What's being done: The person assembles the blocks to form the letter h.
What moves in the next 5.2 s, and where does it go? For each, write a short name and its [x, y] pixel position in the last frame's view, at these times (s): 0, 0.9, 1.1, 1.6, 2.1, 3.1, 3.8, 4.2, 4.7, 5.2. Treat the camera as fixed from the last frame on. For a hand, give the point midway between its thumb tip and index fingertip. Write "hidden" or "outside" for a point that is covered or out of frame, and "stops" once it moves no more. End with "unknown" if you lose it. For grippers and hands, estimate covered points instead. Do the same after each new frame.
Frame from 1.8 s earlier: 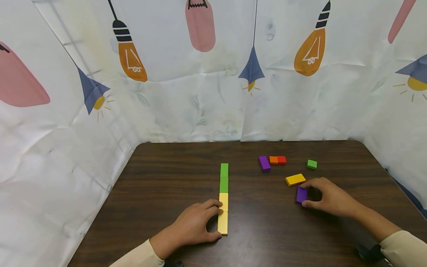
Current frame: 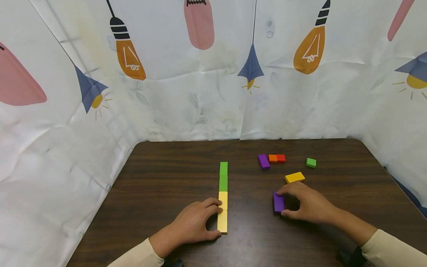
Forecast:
purple rectangular block: [279, 202] [271, 213] [268, 217] [266, 221] stops
right hand: [274, 206] [266, 218] [264, 221] [261, 226] [261, 228] [271, 209] [286, 185] [290, 181] [290, 181] [287, 179]

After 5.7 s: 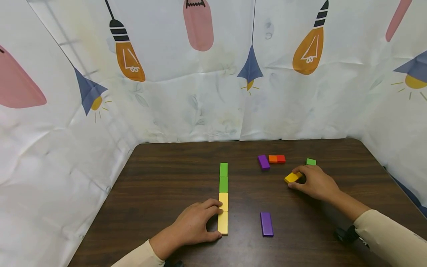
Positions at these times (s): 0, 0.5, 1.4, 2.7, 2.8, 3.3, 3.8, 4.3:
golden yellow rectangular block: [293, 177] [291, 177] [278, 183] [265, 197] [265, 199] [264, 200] stops
right hand: [286, 180] [285, 180] [273, 188] [260, 203] [260, 204] [259, 205] stops

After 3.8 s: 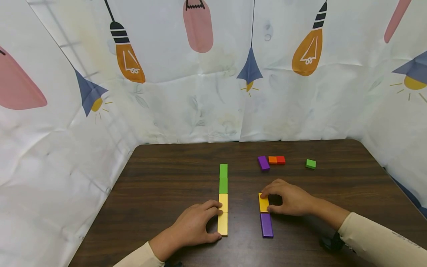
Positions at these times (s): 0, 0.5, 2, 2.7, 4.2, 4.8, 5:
right hand: [259, 206] [258, 208] [255, 212] [263, 178] [260, 168] stops

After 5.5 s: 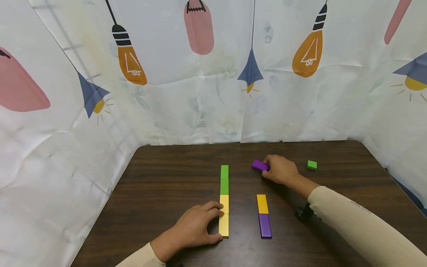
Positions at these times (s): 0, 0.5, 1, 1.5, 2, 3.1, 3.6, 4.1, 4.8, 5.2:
purple rectangular block: [260, 166] [252, 170] [247, 176] [242, 181] [240, 183] [237, 186] stops
right hand: [259, 170] [252, 172] [245, 179] [241, 184] [238, 186] [236, 189] [236, 189] [245, 182] [262, 172] [268, 166]

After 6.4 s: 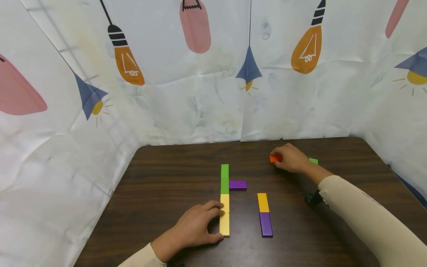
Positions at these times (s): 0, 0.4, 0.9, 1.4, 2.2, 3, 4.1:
small orange block: [274, 159] [272, 160] [269, 163] [263, 169] [256, 177] [252, 181] [251, 183]
right hand: [268, 160] [266, 160] [262, 164] [257, 170] [248, 179] [245, 182] [244, 185]

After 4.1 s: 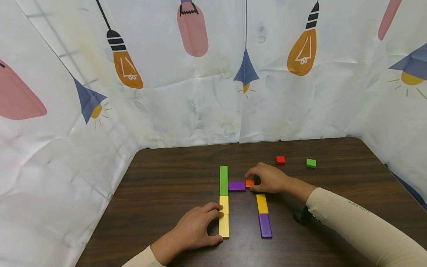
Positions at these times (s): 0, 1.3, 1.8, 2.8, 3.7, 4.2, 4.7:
small red block: [280, 159] [280, 159] [280, 159] [280, 160] [280, 162] [275, 168] [270, 176]
right hand: [243, 186] [259, 172] [273, 165] [277, 161] [276, 163] [271, 170] [265, 178]

